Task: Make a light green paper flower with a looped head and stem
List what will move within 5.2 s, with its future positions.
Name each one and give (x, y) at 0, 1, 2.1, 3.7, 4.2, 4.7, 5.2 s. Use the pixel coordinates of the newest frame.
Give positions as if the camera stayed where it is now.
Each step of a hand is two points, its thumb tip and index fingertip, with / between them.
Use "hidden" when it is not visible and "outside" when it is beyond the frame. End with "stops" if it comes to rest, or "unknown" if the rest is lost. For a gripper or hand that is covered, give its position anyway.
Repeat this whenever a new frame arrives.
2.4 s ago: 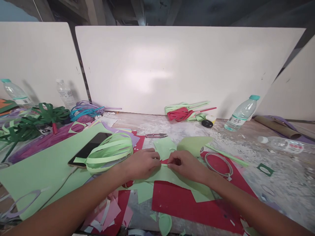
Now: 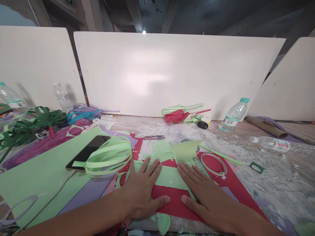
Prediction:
light green paper strip: (169, 177) (167, 176) (163, 174) (166, 175) stops
left hand: (171, 200)/(164, 166) (161, 172)/(160, 172) (152, 164)/(153, 169) (130, 172)/(136, 175) (136, 166)/(137, 170) unknown

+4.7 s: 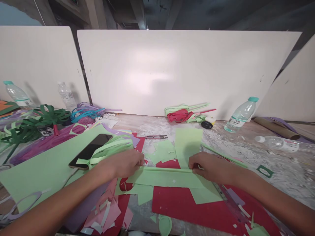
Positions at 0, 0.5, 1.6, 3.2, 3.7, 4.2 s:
right hand: (196, 169)/(194, 173) (199, 169)/(204, 177) (200, 167)/(202, 176) (206, 173)/(200, 177) (204, 170)/(203, 178) unknown

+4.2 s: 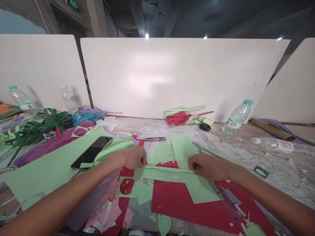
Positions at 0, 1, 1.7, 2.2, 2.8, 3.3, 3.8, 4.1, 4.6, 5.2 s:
left hand: (138, 166)/(137, 166) (135, 171)/(143, 171) (139, 167)/(143, 171) (138, 168)/(140, 173) (136, 179)/(140, 182) (141, 172)/(143, 178) (143, 170)/(148, 170) (151, 151)/(155, 148) (162, 174)/(163, 177) (163, 170)/(161, 170)

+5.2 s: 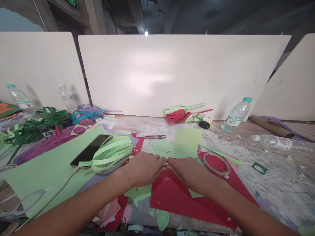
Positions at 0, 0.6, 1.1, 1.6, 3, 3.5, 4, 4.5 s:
light green paper strip: (166, 165) (166, 162) (167, 162) (167, 144) (166, 148) (165, 163) (165, 170) (164, 173)
left hand: (162, 167)/(160, 167) (158, 165)/(158, 165) (162, 166)/(159, 165) (151, 135)/(147, 142) (154, 142)/(155, 138) (158, 161)/(160, 158) (162, 165)/(161, 166) (161, 166)/(161, 169)
right hand: (169, 167)/(172, 172) (169, 164)/(171, 173) (170, 163)/(172, 174) (184, 149)/(186, 158) (179, 150)/(178, 155) (173, 163)/(176, 167) (171, 167)/(170, 168) (167, 169)/(170, 173)

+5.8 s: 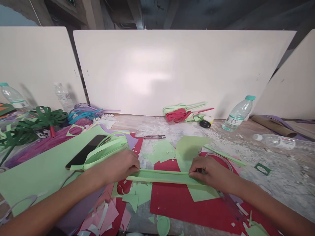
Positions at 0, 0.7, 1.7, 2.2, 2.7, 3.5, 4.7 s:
light green paper strip: (164, 176) (165, 179) (166, 179) (167, 176) (166, 176) (167, 180) (170, 179)
left hand: (138, 166)/(130, 176) (130, 170)/(132, 177) (123, 181)/(135, 178) (131, 172)/(132, 180) (137, 170)/(139, 174) unknown
right hand: (189, 173)/(193, 180) (204, 175)/(203, 183) (213, 181)/(206, 187) (200, 171)/(208, 180) (200, 173)/(195, 176) (203, 175)/(201, 183) (190, 175)/(187, 180)

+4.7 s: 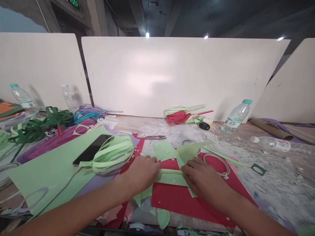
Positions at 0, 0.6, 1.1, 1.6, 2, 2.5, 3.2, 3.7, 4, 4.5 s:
light green paper strip: (170, 176) (169, 176) (169, 177) (168, 174) (165, 171) (167, 172) (170, 175) (167, 174) stops
left hand: (156, 170)/(156, 173) (162, 168)/(162, 172) (158, 174)/(160, 175) (155, 168)/(159, 173) (151, 165)/(154, 167) (157, 166)/(160, 170) (154, 172)/(158, 173) (150, 175)/(152, 175) (146, 170)/(150, 172) (157, 168)/(160, 171)
right hand: (189, 173)/(186, 178) (176, 170)/(176, 174) (184, 176)/(177, 177) (177, 168)/(179, 176) (180, 169)/(180, 173) (179, 169)/(176, 173) (187, 176)/(180, 177) (178, 169)/(180, 176) stops

